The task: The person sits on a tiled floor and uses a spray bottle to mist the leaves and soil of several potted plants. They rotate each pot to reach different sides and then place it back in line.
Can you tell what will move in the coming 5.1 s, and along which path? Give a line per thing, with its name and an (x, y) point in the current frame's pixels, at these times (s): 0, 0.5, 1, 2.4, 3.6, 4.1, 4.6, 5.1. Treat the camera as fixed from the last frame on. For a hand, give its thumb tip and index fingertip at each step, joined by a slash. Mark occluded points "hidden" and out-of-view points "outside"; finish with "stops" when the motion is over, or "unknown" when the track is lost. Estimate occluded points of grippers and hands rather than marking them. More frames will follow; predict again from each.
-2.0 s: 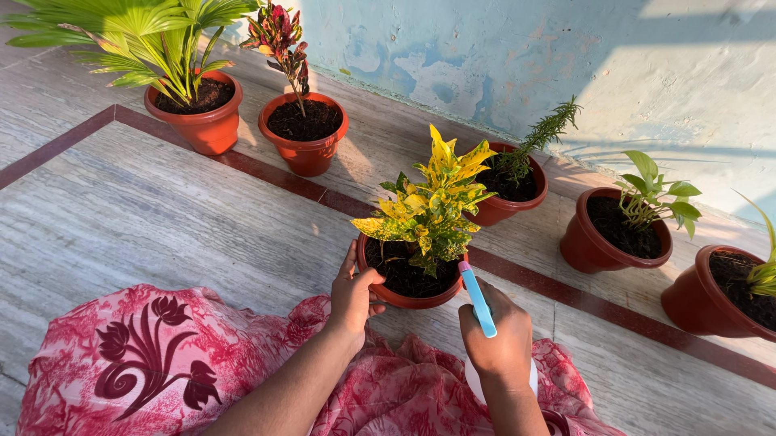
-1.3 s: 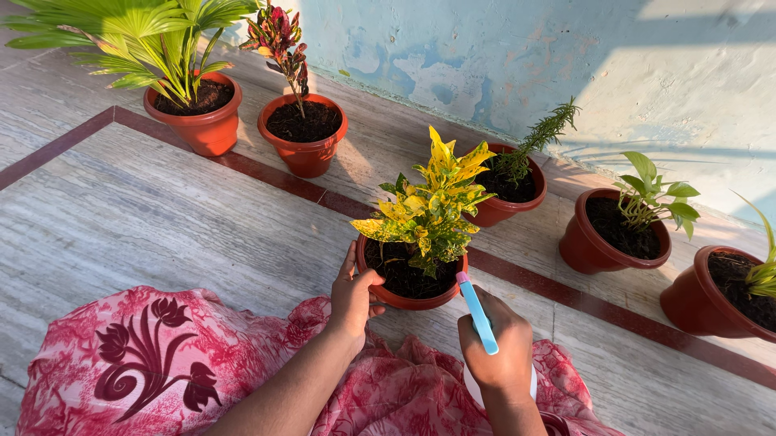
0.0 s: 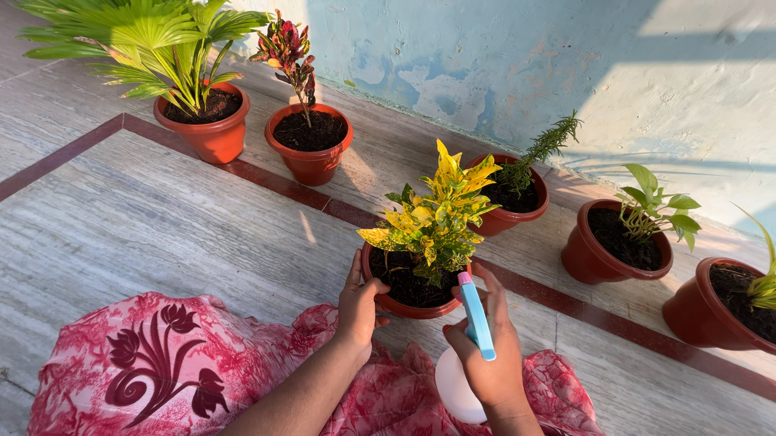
spray bottle with blue and pink trigger head: (473, 357) (466, 359) (470, 360) (471, 378) stops
left hand: (384, 288)/(355, 254) (383, 283)/(356, 254) (379, 263)/(350, 251) (404, 266)/(401, 275) (408, 266)/(406, 274) (409, 261)/(413, 262) (405, 249)/(397, 203) (385, 226)/(369, 204)
right hand: (451, 331)/(481, 270) (447, 333)/(452, 296) (469, 321)/(472, 283) (455, 335)/(453, 308) (469, 335)/(484, 277) (460, 328)/(456, 306) (458, 338)/(454, 310) (463, 336)/(456, 316)

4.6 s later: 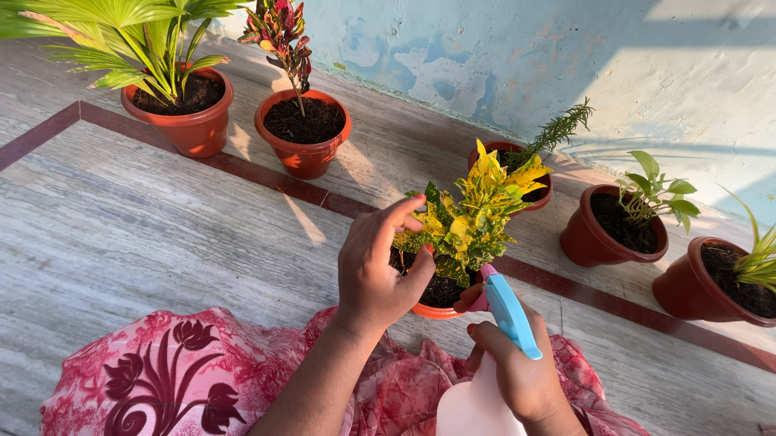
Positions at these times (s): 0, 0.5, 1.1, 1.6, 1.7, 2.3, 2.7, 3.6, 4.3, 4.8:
spray bottle with blue and pink trigger head: (493, 369) (498, 371) (511, 374) (518, 375) (519, 376) (510, 373) (515, 371) (512, 372) stops
left hand: (425, 244)/(419, 197) (396, 219)/(379, 197) (377, 245)/(348, 231) (403, 278)/(372, 254) (405, 274)/(380, 248) (402, 266)/(359, 228) (394, 278)/(373, 237) (394, 287)/(365, 236) (389, 254)/(404, 212) (402, 254)/(392, 219)
right hand: (477, 331)/(469, 302) (484, 329)/(473, 309) (500, 325)/(487, 301) (513, 330)/(496, 310) (510, 323)/(496, 301) (493, 320)/(478, 310) (498, 320)/(483, 313) (498, 315)/(488, 305) (491, 317)/(479, 311) (492, 317)/(476, 307)

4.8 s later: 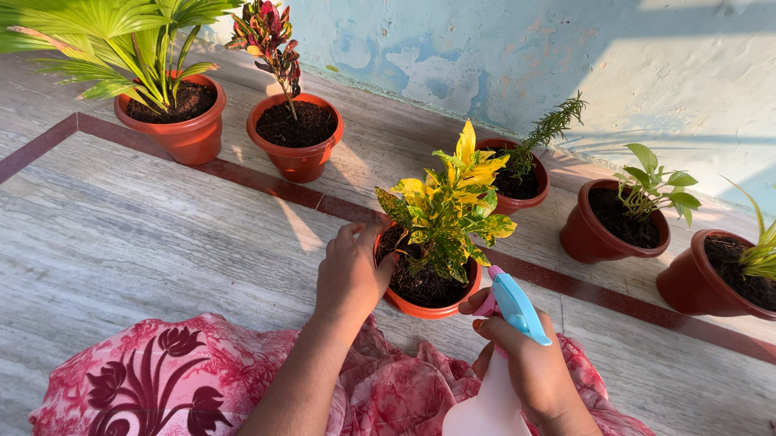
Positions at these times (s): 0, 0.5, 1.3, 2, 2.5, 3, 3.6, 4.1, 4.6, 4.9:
spray bottle with blue and pink trigger head: (498, 374) (493, 378) (507, 356) (519, 337) (529, 332) (537, 319) (541, 341) (540, 354) (556, 359) (553, 359)
left hand: (394, 258)/(383, 223) (438, 254)/(422, 257) (468, 266)/(468, 204) (455, 247)/(440, 220) (455, 246)/(444, 224) (457, 200)/(413, 138) (472, 239)/(469, 192) (475, 245)/(472, 201) (467, 241)/(467, 198) (466, 238)/(469, 197)
right hand: (482, 320)/(468, 309) (474, 330)/(460, 313) (487, 307)/(480, 273) (494, 287)/(486, 264) (504, 285)/(491, 258) (507, 268)/(497, 249) (507, 305)/(495, 279) (507, 323)/(496, 279) (522, 327)/(514, 295) (519, 323)/(509, 299)

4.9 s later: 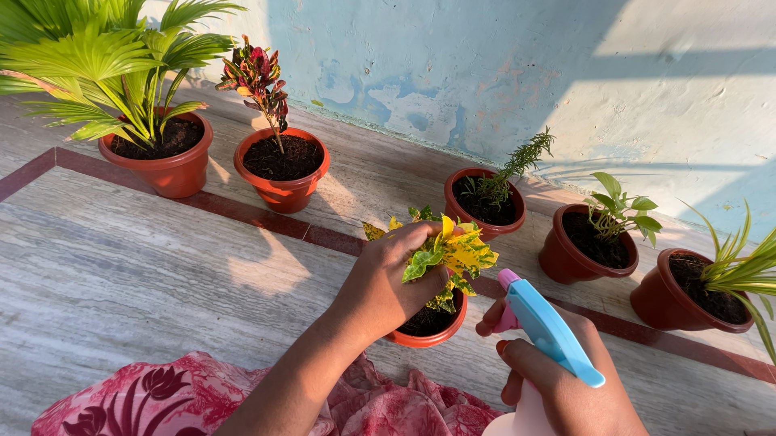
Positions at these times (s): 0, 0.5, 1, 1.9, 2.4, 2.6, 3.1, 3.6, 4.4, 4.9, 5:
spray bottle with blue and pink trigger head: (536, 384) (525, 379) (512, 378) (521, 384) (517, 386) (514, 386) (507, 389) (501, 387) (499, 384) (489, 384) (484, 386)
yellow-green croton in a terracotta-colored pot: (420, 285) (420, 285) (420, 285) (420, 285) (420, 285) (412, 281) (412, 278) (407, 282) (405, 281) (398, 278) (398, 278)
left hand: (449, 268)/(450, 229) (444, 264)/(446, 222) (444, 258)/(445, 220) (395, 250)/(361, 185) (379, 299)/(334, 251) (377, 304)/(339, 274) (370, 289)/(359, 264) (353, 287)/(351, 258) (381, 304)/(352, 249) (355, 284)/(342, 256) (359, 280)/(343, 254)
right hand: (503, 350)/(492, 325) (497, 345)/(489, 309) (490, 340)/(479, 319) (495, 334)/(488, 332) (486, 333)/(488, 336) (484, 335)/(485, 342) (474, 339)/(475, 340) (475, 338)/(471, 340) (474, 338)/(469, 341) (464, 342)/(460, 340) (460, 347)/(457, 340)

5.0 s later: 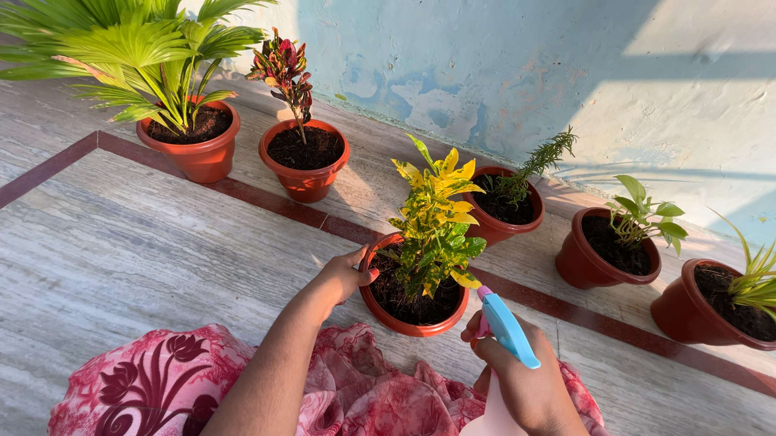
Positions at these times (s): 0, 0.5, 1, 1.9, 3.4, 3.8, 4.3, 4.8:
spray bottle with blue and pink trigger head: (498, 383) (503, 388) (507, 388) (507, 385) (520, 390) (515, 390) (494, 382) (491, 373)
left hand: (378, 275)/(365, 249) (392, 296)/(378, 267) (389, 300)/(366, 253) (392, 302)/(367, 252) (393, 294)/(357, 255) (385, 298)/(374, 252) (377, 291)/(367, 249) (380, 288)/(368, 247)
right hand: (475, 343)/(473, 337) (479, 350)/(472, 344) (482, 342)/(478, 335) (479, 347)/(474, 323) (496, 344)/(494, 337) (495, 351)/(489, 344) (472, 338)/(466, 337) (470, 323)/(464, 326)

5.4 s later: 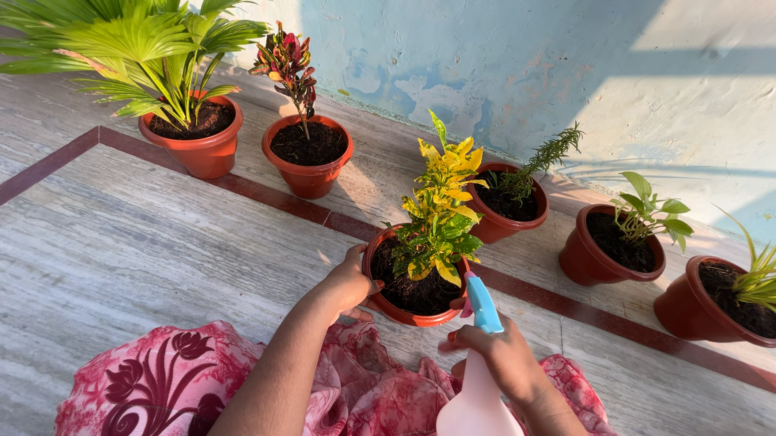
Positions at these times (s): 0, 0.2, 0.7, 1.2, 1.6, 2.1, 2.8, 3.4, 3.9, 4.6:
spray bottle with blue and pink trigger head: (479, 373) (479, 376) (492, 384) (490, 386) (485, 385) (472, 384) (484, 386) (468, 384) (466, 383) (456, 380)
left hand: (380, 283)/(368, 246) (381, 282)/(370, 247) (379, 286)/(370, 247) (373, 282)/(368, 243) (398, 302)/(364, 253) (393, 300)/(372, 238) (400, 302)/(358, 248) (401, 306)/(367, 249) (398, 302)/(369, 246) (396, 268)/(364, 235)
right hand: (457, 329)/(455, 302) (461, 330)/(459, 292) (477, 331)/(460, 338) (474, 334)/(456, 339) (471, 335)/(451, 337) (453, 329)/(437, 331) (474, 328)/(467, 338) (457, 335)/(447, 319) (460, 338)/(450, 315) (445, 330)/(437, 322)

